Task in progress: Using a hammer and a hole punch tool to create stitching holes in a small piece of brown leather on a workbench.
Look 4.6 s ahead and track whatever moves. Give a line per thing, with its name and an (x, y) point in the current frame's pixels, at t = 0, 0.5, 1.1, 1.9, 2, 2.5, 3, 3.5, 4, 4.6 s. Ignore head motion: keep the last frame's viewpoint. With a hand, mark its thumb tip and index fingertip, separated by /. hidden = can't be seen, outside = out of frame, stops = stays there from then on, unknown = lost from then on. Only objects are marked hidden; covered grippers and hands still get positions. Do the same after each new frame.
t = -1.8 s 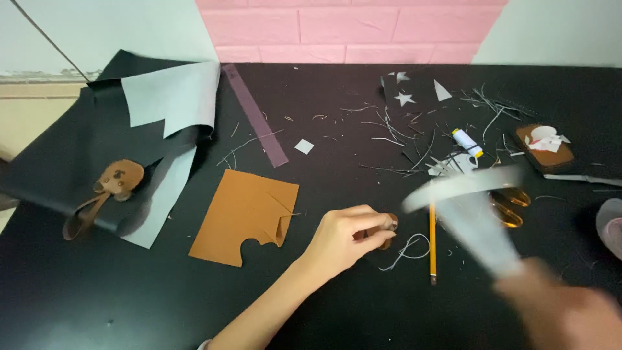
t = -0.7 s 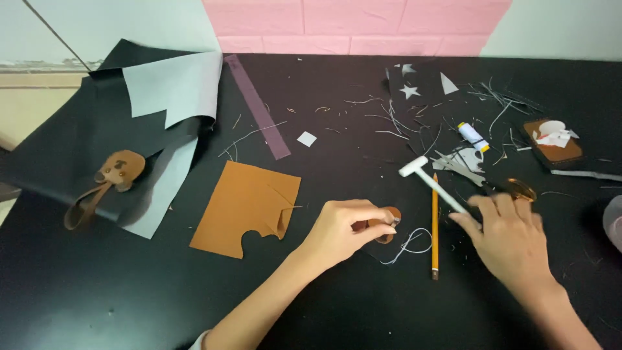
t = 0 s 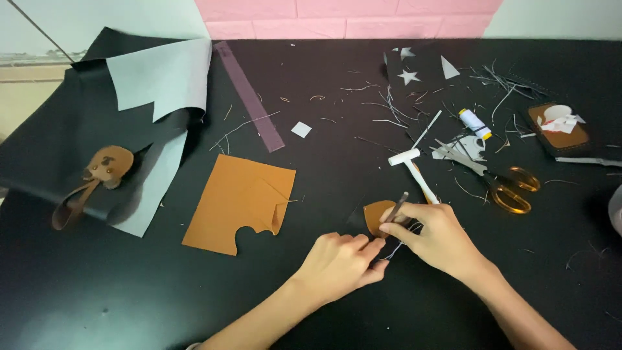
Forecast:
white hammer: (420, 181) (420, 181) (420, 181) (420, 181) (420, 181) (420, 181) (420, 181) (420, 181) (420, 181) (466, 170)
metal stitching hole punch: (396, 210) (402, 203) (390, 210) (388, 211) (387, 210) (386, 210) (380, 207) (383, 213) (383, 211) (387, 216)
small brown leather heart: (378, 216) (376, 220) (373, 222) (373, 223) (374, 222) (373, 223) (374, 222) (374, 222) (392, 221) (392, 221)
left hand: (383, 260)/(378, 242) (342, 244)/(356, 238) (348, 245)/(358, 235) (346, 245)/(359, 233) (345, 245)/(359, 232) (343, 243)/(359, 232) (343, 243)/(359, 233) (345, 242)/(360, 231) (390, 214)/(388, 211) (386, 224)/(388, 216)
right hand: (384, 229)/(385, 230) (385, 218)/(383, 212) (382, 223)/(377, 216) (381, 223)/(376, 218) (382, 224)/(377, 219) (377, 224)/(371, 218) (374, 223)/(370, 219) (373, 225)/(370, 223) (383, 225)/(385, 215) (493, 221)/(485, 211)

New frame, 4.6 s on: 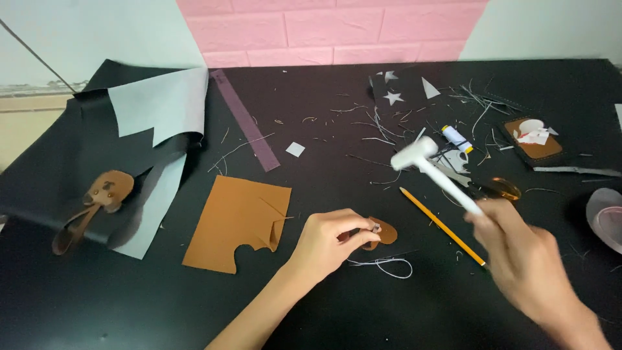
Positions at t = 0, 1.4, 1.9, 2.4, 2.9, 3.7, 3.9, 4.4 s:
white hammer: (445, 183) (425, 228) (427, 234) (440, 228) (441, 204) (425, 192) stops
metal stitching hole punch: (375, 228) (371, 229) (372, 231) (372, 234) (369, 230) (384, 215) (380, 218) (377, 214)
small brown leather heart: (382, 233) (382, 233) (382, 233) (382, 233) (382, 233) (366, 230) stops
left hand: (374, 237)/(376, 229) (372, 236)/(373, 230) (374, 240)/(374, 234) (373, 239)/(375, 231) (364, 244)/(364, 234) (348, 256)/(353, 246) (341, 249)/(350, 242) (339, 250)/(350, 242)
right hand: (474, 229)/(466, 221) (497, 265)/(494, 258) (499, 278)/(493, 262) (510, 273)/(488, 263) (437, 240)/(448, 209) (373, 231)/(372, 236) (376, 232)/(368, 226) (373, 230)/(367, 220)

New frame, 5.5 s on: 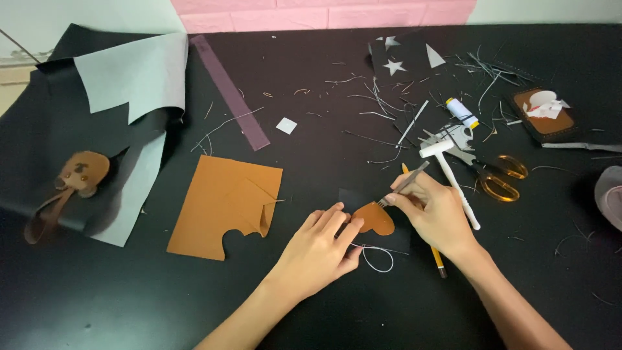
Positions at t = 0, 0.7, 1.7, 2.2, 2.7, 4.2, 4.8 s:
metal stitching hole punch: (404, 183) (401, 185) (408, 188) (420, 182) (393, 204) (382, 212) (383, 212)
looped white thread: (376, 256) (376, 255) (331, 193) (341, 194) (348, 194) stops
left hand: (357, 248)/(357, 224) (357, 247)/(358, 224) (352, 244)/(367, 194) (333, 248)/(359, 248) (337, 254)/(361, 241) (340, 250)/(363, 239) (344, 248)/(365, 236)
right hand: (389, 199)/(393, 191) (387, 201)/(393, 192) (393, 200)/(390, 187) (407, 192)/(401, 189) (377, 222)/(375, 222) (376, 229)/(374, 232) (376, 228)/(376, 231)

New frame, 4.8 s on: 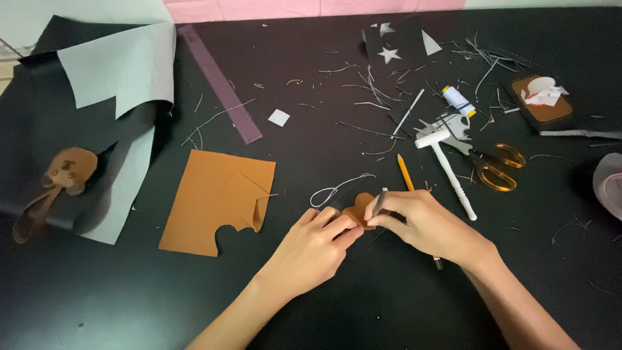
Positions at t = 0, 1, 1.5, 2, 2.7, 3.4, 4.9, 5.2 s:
white hammer: (450, 173) (450, 173) (450, 173) (462, 174) (446, 229) (449, 238) (500, 194) (514, 193)
metal stitching hole punch: (378, 205) (378, 204) (375, 209) (386, 207) (386, 209) (388, 215) (392, 218) (386, 209)
left hand: (339, 242)/(360, 230) (342, 240)/(362, 230) (364, 225)/(369, 210) (385, 214)/(387, 207) (384, 217)/(386, 207) (388, 218)/(392, 209) (390, 223)/(392, 213) (388, 224)/(390, 215)
right hand: (372, 222)/(372, 224) (373, 220)/(372, 222) (372, 221)/(369, 225) (452, 183)/(466, 164) (474, 253)/(460, 252) (492, 259)/(486, 253) (506, 253)/(510, 264) (520, 249)/(515, 254)

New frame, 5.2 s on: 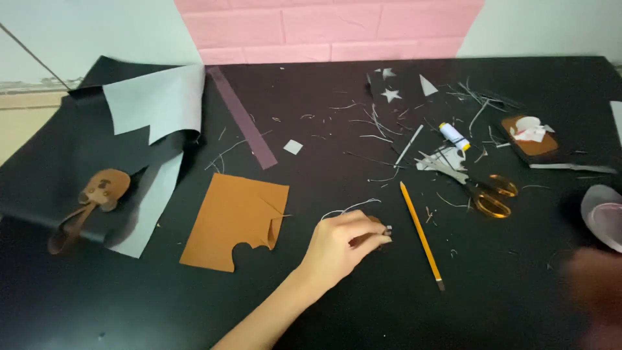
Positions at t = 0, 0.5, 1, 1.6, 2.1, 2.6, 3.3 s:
white hammer: (504, 218) (540, 206) (396, 239) (400, 225) (390, 230) (386, 242) (375, 254)
metal stitching hole punch: (388, 230) (390, 235) (390, 229) (400, 223) (396, 225) (395, 228) (383, 230)
left hand: (390, 244)/(391, 236) (388, 243)/(391, 234) (372, 249)/(372, 248) (351, 259)/(362, 252) (353, 262)/(365, 251) (348, 258)/(361, 249) (343, 262)/(348, 257)
right hand: (520, 280)/(517, 286) (505, 248)/(491, 241) (386, 241)/(379, 235) (382, 238)/(388, 240) (378, 243)/(388, 246) (385, 249)/(388, 246) (373, 247)/(377, 248)

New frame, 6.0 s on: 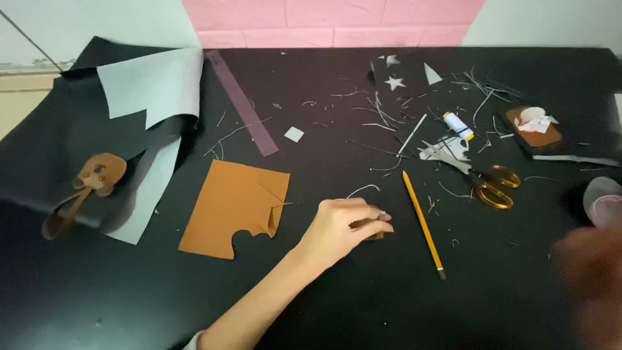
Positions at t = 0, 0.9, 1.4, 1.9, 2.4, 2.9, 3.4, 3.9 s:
white hammer: hidden (452, 213) (492, 193) (377, 228) (378, 215) (377, 217) (373, 225) (366, 229)
small brown leather heart: (374, 230) (374, 230) (374, 230) (367, 215) (362, 223) (362, 223) (364, 219) (364, 217)
left hand: (388, 227)/(388, 221) (390, 229)/(389, 226) (388, 238)/(387, 230) (360, 259)/(362, 235) (353, 258)/(358, 237) (353, 258)/(355, 240) stops
right hand: (582, 302)/(569, 304) (488, 262)/(490, 274) (439, 220)/(436, 213) (374, 238)/(378, 232) (373, 231)/(373, 228) (371, 233)/(374, 232) (370, 238)/(368, 227) (369, 238)/(363, 231)

